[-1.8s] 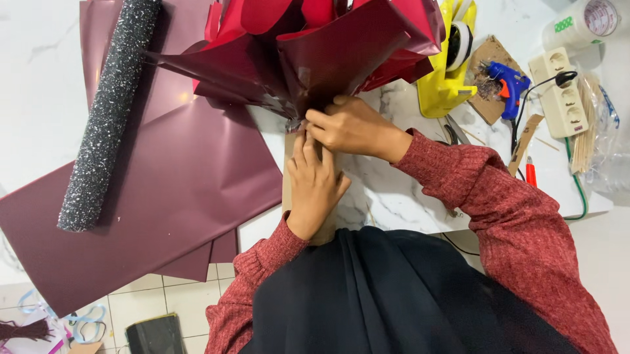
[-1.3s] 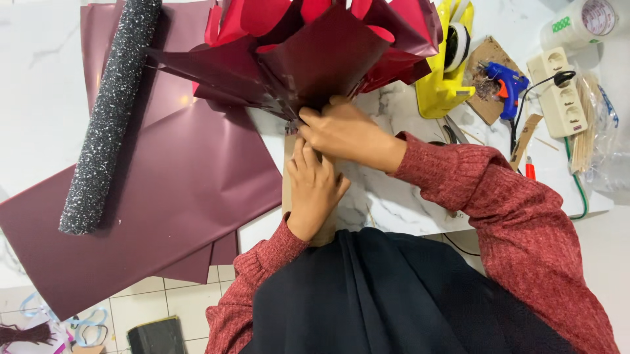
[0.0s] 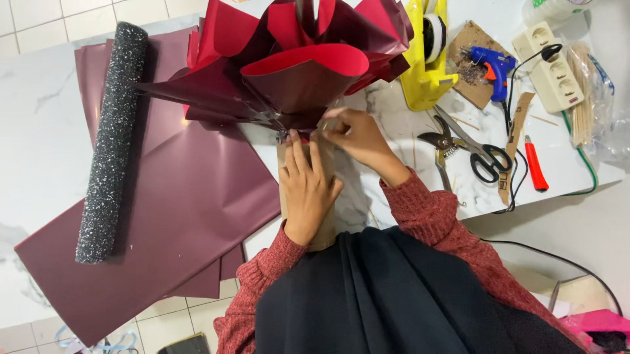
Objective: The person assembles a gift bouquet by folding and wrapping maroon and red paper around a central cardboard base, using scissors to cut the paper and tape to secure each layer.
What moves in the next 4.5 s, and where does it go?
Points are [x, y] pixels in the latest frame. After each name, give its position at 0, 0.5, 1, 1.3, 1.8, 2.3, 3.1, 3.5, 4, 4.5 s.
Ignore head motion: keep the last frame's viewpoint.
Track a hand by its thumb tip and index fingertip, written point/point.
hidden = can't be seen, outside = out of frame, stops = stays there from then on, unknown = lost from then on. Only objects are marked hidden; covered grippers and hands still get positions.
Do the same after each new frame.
right hand: [326, 132]/[324, 119] [315, 126]/[317, 124] [317, 126]/[316, 121] [321, 126]/[326, 123] [331, 142]/[330, 127] [344, 138]/[328, 126] [462, 67]/[468, 52] [452, 74]/[468, 54] [434, 92]/[437, 87] [389, 126]/[378, 115]

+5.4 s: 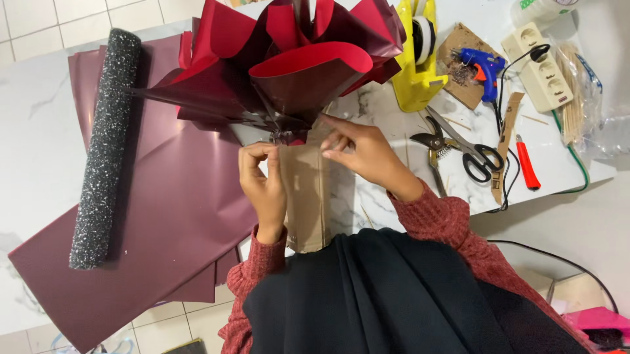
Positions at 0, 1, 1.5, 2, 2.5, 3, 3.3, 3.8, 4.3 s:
left hand: [273, 148]/[274, 151] [270, 145]/[240, 138] [278, 145]/[251, 136] [293, 139]/[249, 130] [284, 140]/[255, 128] [281, 145]/[265, 138] [286, 151]/[268, 144] [314, 171]/[290, 142] [311, 173]/[293, 144]
right hand: [325, 154]/[318, 116] [317, 142]/[330, 121] [316, 141]/[329, 129] [316, 138]/[331, 131] [318, 135]/[321, 143] [335, 133]/[328, 132] [444, 71]/[448, 54] [458, 85]/[461, 65] [432, 94]/[436, 90]

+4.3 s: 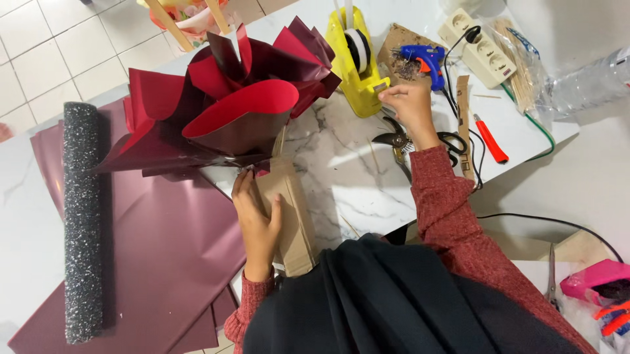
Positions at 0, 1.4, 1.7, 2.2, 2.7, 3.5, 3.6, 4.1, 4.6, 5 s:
left hand: [277, 197]/[252, 174] [248, 189]/[249, 195] [251, 190]/[245, 194] [231, 175]/[226, 180] [236, 173]/[233, 177] [236, 173]/[216, 176] [238, 177]/[222, 178] [257, 163]/[259, 149] [253, 157]/[210, 140] [249, 148]/[201, 127]
right hand: [378, 95]/[381, 90] [293, 181]/[291, 174] [290, 178]/[286, 174] [274, 158]/[286, 137] [274, 156]/[287, 138] [285, 152]/[287, 145] [277, 159]/[285, 146] [264, 181]/[292, 134] [261, 152]/[268, 114] [254, 149]/[244, 120]

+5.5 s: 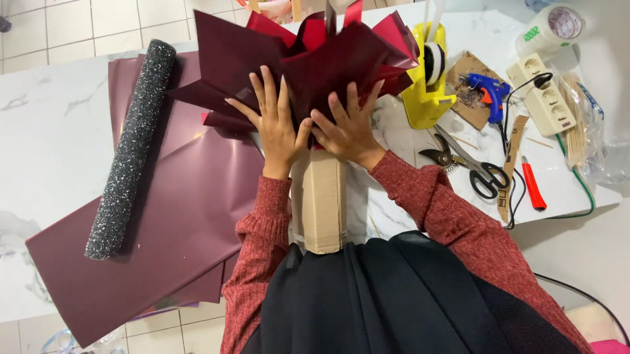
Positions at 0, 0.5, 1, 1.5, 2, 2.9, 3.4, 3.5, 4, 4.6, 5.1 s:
left hand: [315, 119]/[284, 75] [301, 107]/[276, 81] [301, 119]/[306, 100] [328, 130]/[325, 100] [326, 129]/[325, 100] [312, 122]/[313, 96] [318, 122]/[314, 99] [316, 121]/[313, 99] [318, 117]/[313, 101] stops
right hand: [312, 129]/[305, 114] [302, 114]/[296, 90] [307, 112]/[303, 84] [439, 106]/[474, 96] [438, 104]/[442, 97] [442, 118]/[443, 115] [376, 140]/[367, 125] [358, 134]/[342, 126] [304, 92]/[280, 92] [294, 82]/[276, 80] [291, 74]/[258, 68]

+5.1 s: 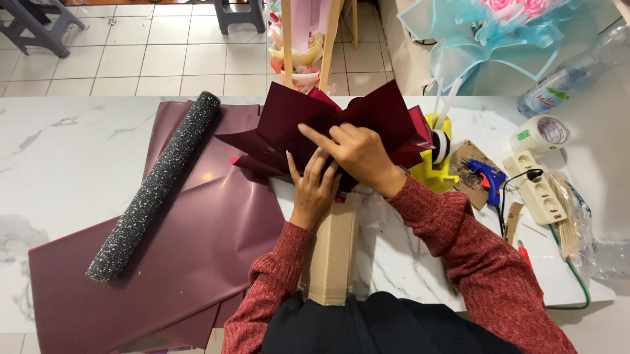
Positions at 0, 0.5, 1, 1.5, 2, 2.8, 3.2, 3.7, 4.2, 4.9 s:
red and maroon paper bouquet with cardboard base: [332, 169] [333, 167] [331, 169] [332, 168] [332, 165] [339, 170] [340, 155] [333, 156] [332, 157] [352, 159]
left hand: [340, 172]/[340, 157] [340, 171]/[341, 157] [337, 169]/[341, 155] [336, 166]/[332, 155] [341, 172]/[341, 145] [340, 213]/[275, 179] [349, 194]/[319, 166] [327, 187]/[310, 173] [348, 201]/[306, 179] [342, 219]/[336, 195]
right hand: [328, 136]/[302, 128] [319, 133]/[328, 112] [331, 144]/[341, 128] [331, 140]/[345, 133] [353, 169]/[370, 171] [342, 219]/[349, 197] [340, 216]/[384, 184] [342, 220]/[372, 185] [344, 215]/[368, 186] [355, 228]/[389, 187]

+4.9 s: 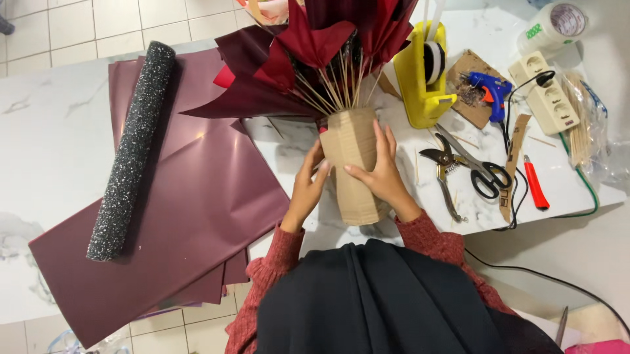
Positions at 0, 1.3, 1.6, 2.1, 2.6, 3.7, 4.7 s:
red and maroon paper bouquet with cardboard base: [330, 93] [256, 84] [262, 90] [262, 92] [269, 101] [265, 97] [281, 90]
folded maroon wrapping paper sheet: [159, 231] [164, 230] [164, 228] [162, 228] [173, 229] [224, 235] [226, 236]
left hand: [328, 163]/[319, 138] [297, 211]/[287, 215] [296, 219]/[276, 203] [281, 216]/[286, 206] [290, 225]/[295, 219] [350, 216]/[355, 215] [356, 199]/[357, 191]
right hand: [343, 170]/[376, 119] [278, 145]/[297, 104] [282, 155]/[296, 106] [285, 158]/[297, 109] [290, 172]/[298, 119] [294, 173]/[302, 109] [346, 175]/[346, 174]

